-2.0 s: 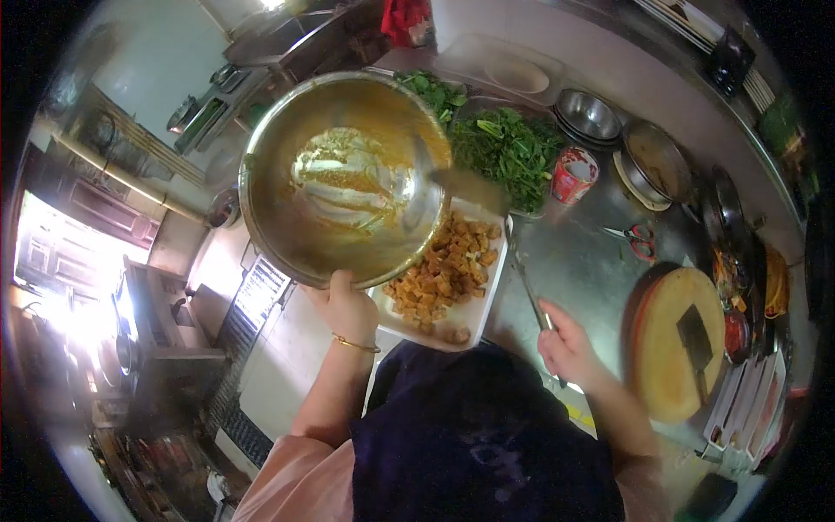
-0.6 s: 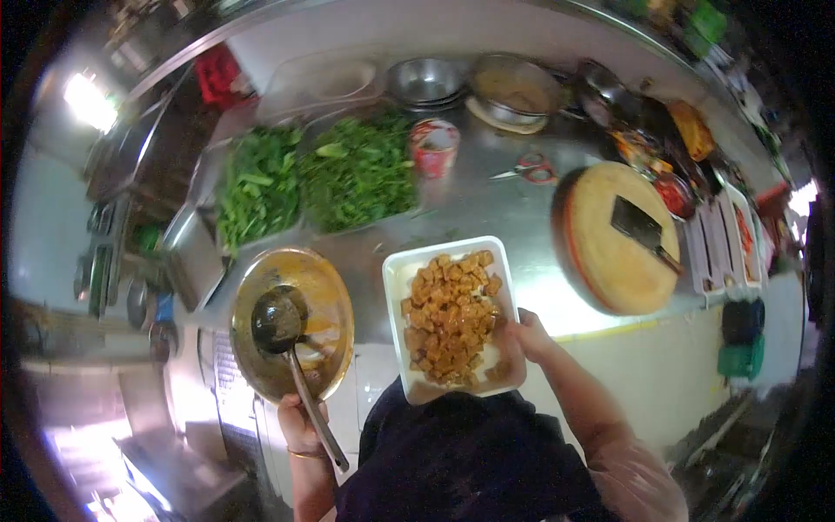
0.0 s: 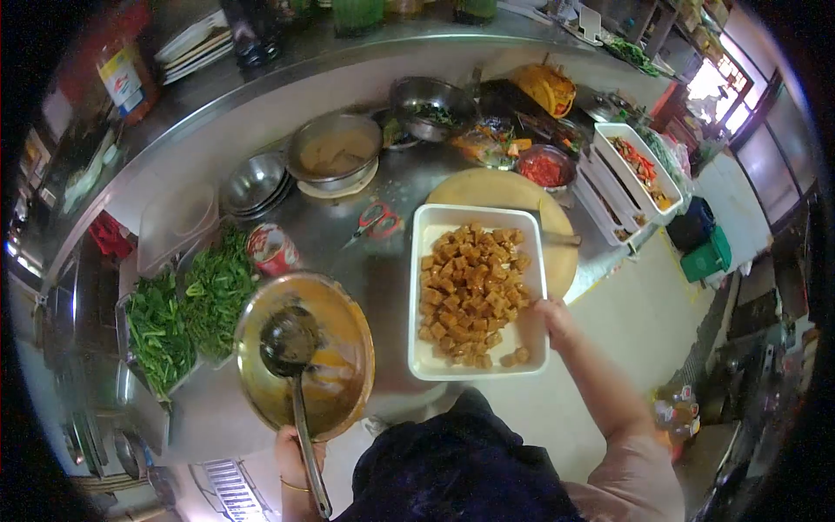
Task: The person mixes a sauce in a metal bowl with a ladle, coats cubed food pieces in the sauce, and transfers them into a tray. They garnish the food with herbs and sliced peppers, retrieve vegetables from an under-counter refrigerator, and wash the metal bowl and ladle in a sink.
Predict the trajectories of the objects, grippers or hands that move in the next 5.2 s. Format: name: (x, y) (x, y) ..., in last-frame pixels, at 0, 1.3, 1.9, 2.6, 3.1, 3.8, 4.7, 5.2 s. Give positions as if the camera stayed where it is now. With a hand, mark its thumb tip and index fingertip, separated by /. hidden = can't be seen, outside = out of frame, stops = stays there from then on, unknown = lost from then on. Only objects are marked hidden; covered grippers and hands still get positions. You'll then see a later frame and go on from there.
large sauce-stained metal bowl: (305, 356) (359, 320) stops
metal ladle: (296, 385) (368, 336) stops
white tray of cubed food: (478, 292) (483, 237) (485, 237) stops
handful of green herbs: hidden hidden hidden (450, 120) (503, 218) (483, 214) stops
left hand: (298, 425)/(300, 418) (454, 277)/(435, 267) (454, 271)/(444, 265) (469, 276)/(455, 263) (445, 294)/(425, 281) (439, 307)/(424, 294) (448, 286)/(435, 279) (447, 270)/(436, 264)
right hand: (533, 310)/(522, 296) (443, 129)/(437, 120) (458, 142)/(450, 134) (449, 116)/(449, 108) (496, 203)/(488, 188) (486, 159)/(479, 158) (539, 105)/(539, 103) (538, 179)/(536, 168)

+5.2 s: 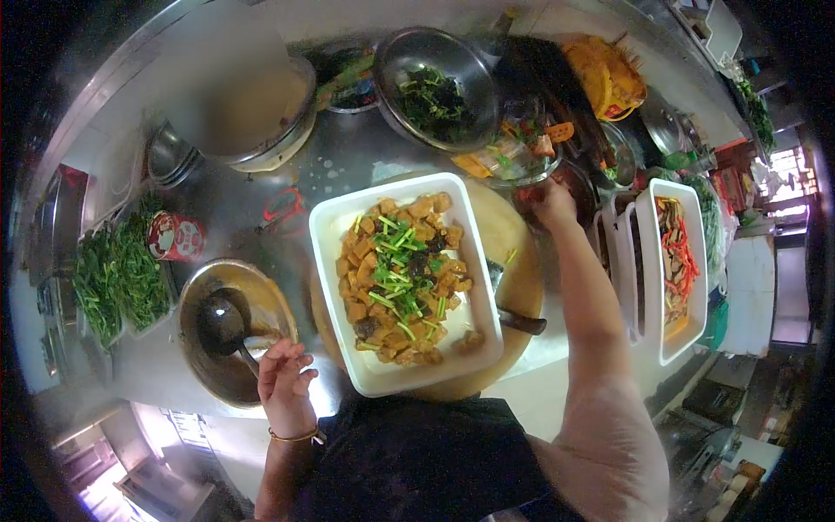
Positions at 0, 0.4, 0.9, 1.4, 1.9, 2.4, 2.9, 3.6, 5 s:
white tray of cubed food: (404, 283) (404, 283) (404, 283) (404, 283) (408, 291) (407, 287) (636, 290) (678, 264) hidden
handful of green herbs: (402, 261) (402, 261) (402, 261) (402, 261) (402, 261) (411, 268) (704, 272) (719, 264) hidden
handful of red pepper slices: (538, 198) (562, 197) (397, 273) (386, 308) (386, 308) (401, 300) (706, 316) (726, 260) hidden
left hand: (290, 360)/(285, 342) (292, 371)/(285, 351) (281, 396)/(277, 378) (244, 410)/(241, 393) (258, 390)/(262, 349) (320, 331)/(331, 303) (687, 292)/(663, 208) (721, 199)/(710, 204) (203, 488)/(197, 476)
right hand: (535, 202)/(540, 184) (563, 196)/(564, 188) (401, 285)/(404, 265) (387, 303)/(387, 285) (439, 288)/(447, 270) (489, 307)/(485, 293) (700, 406)/(716, 355) (713, 378)/(719, 341) outside

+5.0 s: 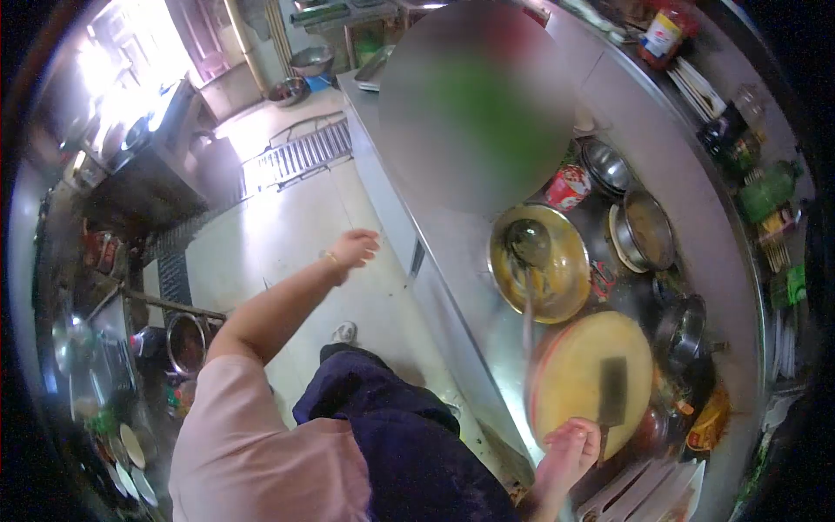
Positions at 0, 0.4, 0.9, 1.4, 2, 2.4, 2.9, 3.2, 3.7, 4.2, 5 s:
refrigerator door: (381, 196) (379, 186) (344, 182) (304, 166) stops
clean steel bowl: hidden hidden hidden hidden hidden hidden hidden hidden (467, 173) (423, 184) (337, 208)
left hand: (372, 245)/(376, 237) (403, 229)/(424, 246) (339, 245)/(351, 264) (283, 218)/(277, 212) (334, 267)/(329, 258) (343, 255)/(339, 245) (312, 230)/(309, 217) (295, 222)/(292, 208) (339, 190)/(345, 171) (364, 163)/(376, 161) (281, 159)/(282, 149)
right hand: (582, 428)/(573, 425) (374, 354)/(380, 347) (351, 268)/(348, 269) (389, 242)/(388, 249) (477, 187)/(467, 188) (514, 177)/(515, 181) (508, 165)/(515, 171) (497, 164)/(509, 168) (476, 171)/(492, 173) (432, 204)/(446, 201) (345, 225)/(341, 221)

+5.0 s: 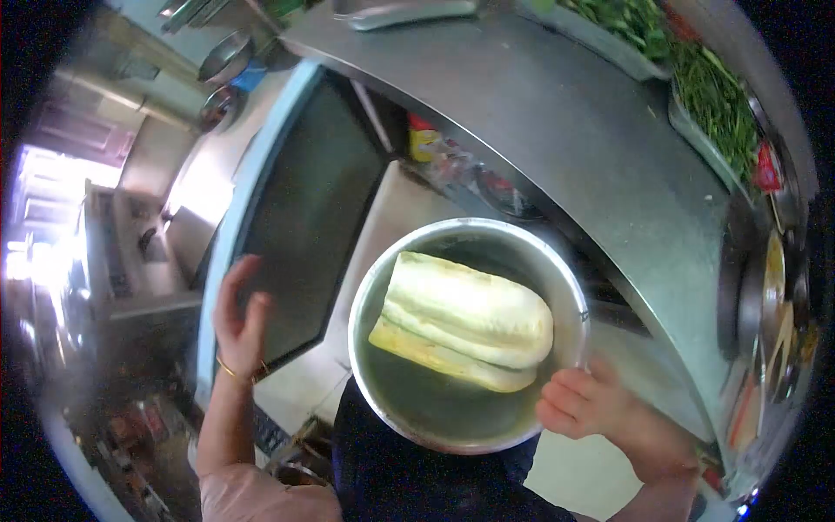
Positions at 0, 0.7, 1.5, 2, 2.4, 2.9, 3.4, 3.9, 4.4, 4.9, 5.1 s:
large sauce-stained metal bowl: (772, 294) (772, 294) (772, 294) (772, 294) (772, 294) (772, 294) (781, 288) (791, 331) hidden (60, 329) (59, 242)
metal ladle: hidden (758, 315) (758, 315) (758, 315) (758, 315) (758, 315) (771, 308) (786, 348) hidden (90, 405) (66, 296)
refrigerator door: (287, 222) (393, 252) hidden hidden hidden hidden hidden hidden hidden (420, 163) (420, 163)
clean steel bowl: (470, 335) (740, 242) (684, 122) stops
pale peeled gourd half: (470, 307) (724, 231) (711, 210) (790, 370) (713, 358) (742, 218) (748, 239) stops
pale peeled gourd half: (446, 360) (694, 236) (728, 236) (762, 205) (739, 107) (680, 43) hidden (751, 274) (759, 269) stops
left hand: (263, 293)/(248, 261) (390, 445)/(393, 417) (739, 164)/(704, 176) (764, 184)/(745, 169) (727, 67)/(716, 92) outside/(617, 18) unknown
right hand: (552, 402)/(551, 408) (708, 369)/(727, 355) (744, 206)/(741, 197) unknown

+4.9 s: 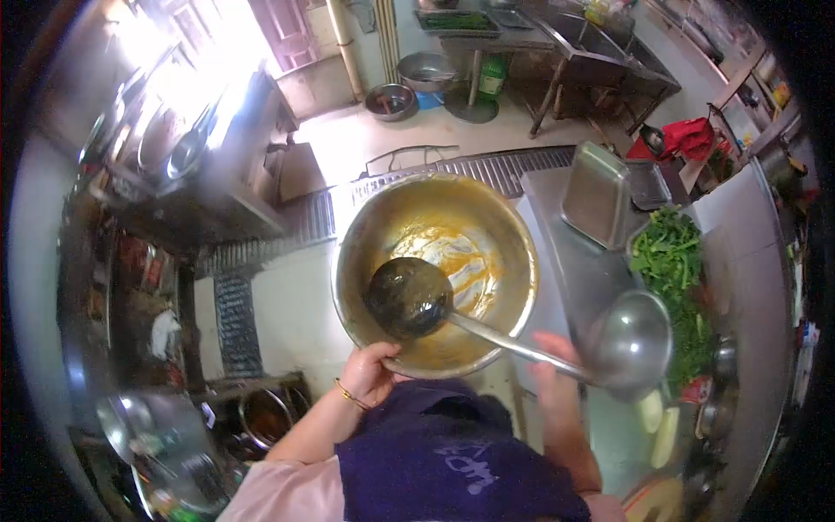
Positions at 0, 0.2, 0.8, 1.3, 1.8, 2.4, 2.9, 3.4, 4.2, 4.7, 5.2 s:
large sauce-stained metal bowl: (434, 275) (395, 209) (342, 30) outside (551, 10) (573, 39) (565, 59) (566, 43) stops
metal ladle: (457, 318) (408, 249) (347, 34) outside (548, 10) (572, 41) (579, 37) stops
white faucet knob: hidden hidden hidden hidden outside outside stops
left hand: (393, 346)/(405, 338) (364, 268)/(381, 261) (331, 61)/(339, 60) outside (539, 15)/(543, 17) (571, 46)/(571, 49) (566, 63)/(565, 70) (565, 33)/(565, 34) (557, 19)/(564, 19) (554, 34)/(555, 33) (559, 35)/(562, 34)
right hand: (526, 365)/(543, 326) (451, 320)/(458, 278) (459, 66)/(457, 58) (536, 51)/(539, 49) (607, 43)/(610, 41) outside (577, 0)/outside (576, 25)/(573, 23) (574, 23)/(571, 20) (577, 2)/outside (568, 27)/(567, 28)

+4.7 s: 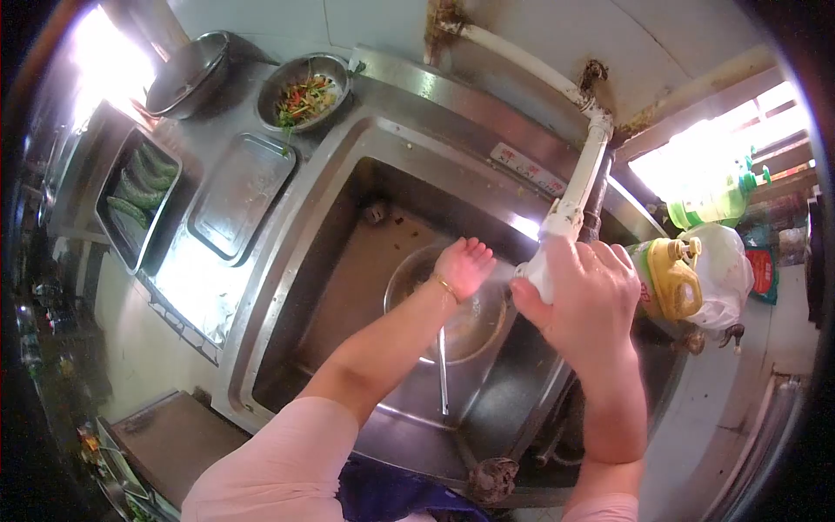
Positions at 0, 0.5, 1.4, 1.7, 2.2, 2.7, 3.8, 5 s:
large sauce-stained metal bowl: (446, 305) (446, 305) (446, 305) (446, 305) (443, 303) (439, 305) (447, 308) (408, 301)
metal ladle: (441, 346) (441, 346) (440, 327) (431, 319) (350, 268) (379, 275) (385, 315) (365, 265)
left hand: (464, 242)/(463, 245) (466, 259)/(476, 263) (447, 305)/(455, 314) (445, 329)/(451, 337) (366, 300)/(359, 301) (394, 300)/(390, 302) (410, 330)/(405, 339) (379, 314)/(376, 312)
right hand: (523, 285)/(559, 264) (481, 278)/(475, 276) (431, 333)/(438, 327) (441, 337)/(444, 334) (496, 303)/(508, 291) (504, 278)/(508, 266) (428, 364)/(428, 346) (460, 333)/(457, 324)

